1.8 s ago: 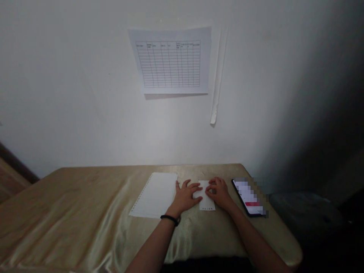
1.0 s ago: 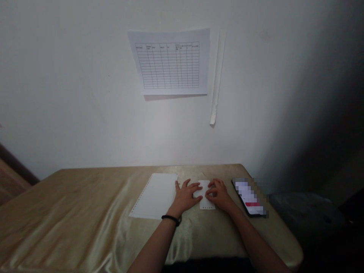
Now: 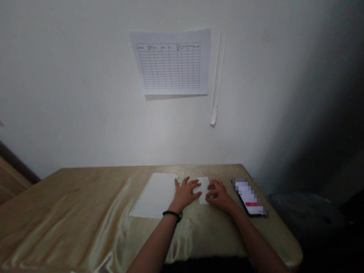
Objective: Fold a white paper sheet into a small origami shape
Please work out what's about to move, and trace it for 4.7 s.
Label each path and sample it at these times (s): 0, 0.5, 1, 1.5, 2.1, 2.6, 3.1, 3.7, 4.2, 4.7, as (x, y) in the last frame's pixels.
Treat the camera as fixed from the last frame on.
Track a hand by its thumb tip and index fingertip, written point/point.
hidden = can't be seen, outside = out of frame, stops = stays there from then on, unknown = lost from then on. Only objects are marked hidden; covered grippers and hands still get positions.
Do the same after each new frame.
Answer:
small folded white paper: (204, 190) (203, 190) (203, 190) (203, 190) (203, 190) (203, 194) (203, 196) (204, 193) (216, 173) (205, 183)
left hand: (201, 194)/(201, 185) (201, 194)/(201, 185) (201, 194)/(201, 184) (201, 194)/(201, 185) (201, 194)/(201, 184) (197, 192)/(203, 189) (200, 195)/(198, 186) (198, 192)/(197, 178) (197, 189)/(194, 176) (195, 187)/(198, 184)
right hand: (207, 200)/(207, 199) (208, 202)/(207, 201) (207, 202)/(206, 201) (208, 204)/(207, 203) (209, 201)/(208, 200) (211, 191)/(207, 181) (209, 192)/(209, 182) (214, 185)/(213, 184) (223, 178)/(223, 179) (207, 194)/(207, 191)

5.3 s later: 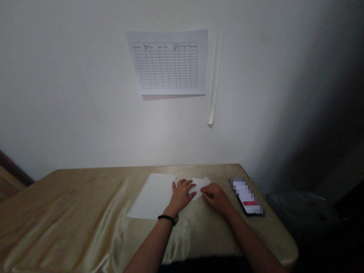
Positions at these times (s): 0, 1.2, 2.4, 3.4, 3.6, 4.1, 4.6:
left hand: (195, 193)/(196, 186) (200, 197)/(203, 190) (203, 198)/(205, 189) (203, 197)/(206, 190) stops
right hand: (204, 194)/(199, 192) (212, 189)/(208, 183) (207, 191)/(206, 193) (212, 191)/(210, 191) (212, 191)/(210, 191) (216, 192)/(213, 193) (215, 192)/(211, 193)

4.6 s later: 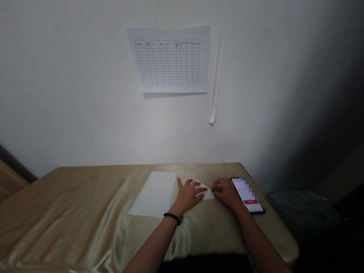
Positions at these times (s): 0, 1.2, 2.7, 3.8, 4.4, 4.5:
right hand: (216, 191)/(212, 191) (213, 189)/(210, 190) (213, 189)/(210, 190) (211, 186)/(210, 188) stops

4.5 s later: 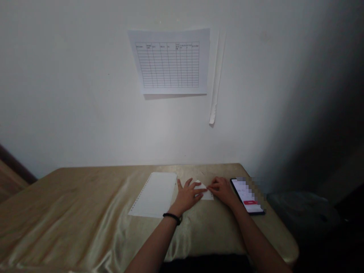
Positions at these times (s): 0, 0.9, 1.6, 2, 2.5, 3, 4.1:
left hand: (203, 195)/(207, 191) (203, 196)/(207, 191) (202, 194)/(204, 187) (193, 190)/(197, 186) (194, 194)/(196, 189) stops
right hand: (209, 188)/(208, 189) (215, 191)/(212, 192) (213, 187)/(209, 186) (206, 195)/(201, 189) (206, 194)/(205, 184) (202, 204)/(200, 190) (205, 201)/(203, 195)

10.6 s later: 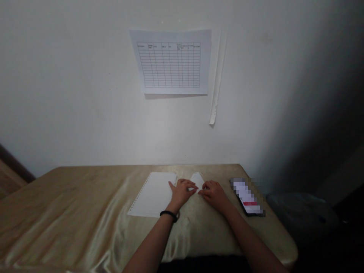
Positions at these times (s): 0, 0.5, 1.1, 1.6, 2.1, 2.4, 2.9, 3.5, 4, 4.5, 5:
left hand: (196, 190)/(197, 189) (196, 190)/(198, 189) (196, 190)/(198, 189) (196, 190)/(198, 189) (196, 190)/(198, 189) (196, 190)/(198, 189) (199, 192)/(197, 189) (195, 190)/(199, 187) (199, 193)/(200, 192) (193, 190)/(195, 186) (199, 197)/(195, 189)
right hand: (202, 194)/(199, 194) (204, 195)/(200, 194) (209, 197)/(206, 198) (208, 196)/(205, 198) (209, 197)/(205, 198) (209, 197)/(204, 197) (208, 196)/(203, 197) (210, 194)/(203, 190) (207, 195)/(201, 195) (216, 188)/(210, 180) (213, 193)/(210, 185)

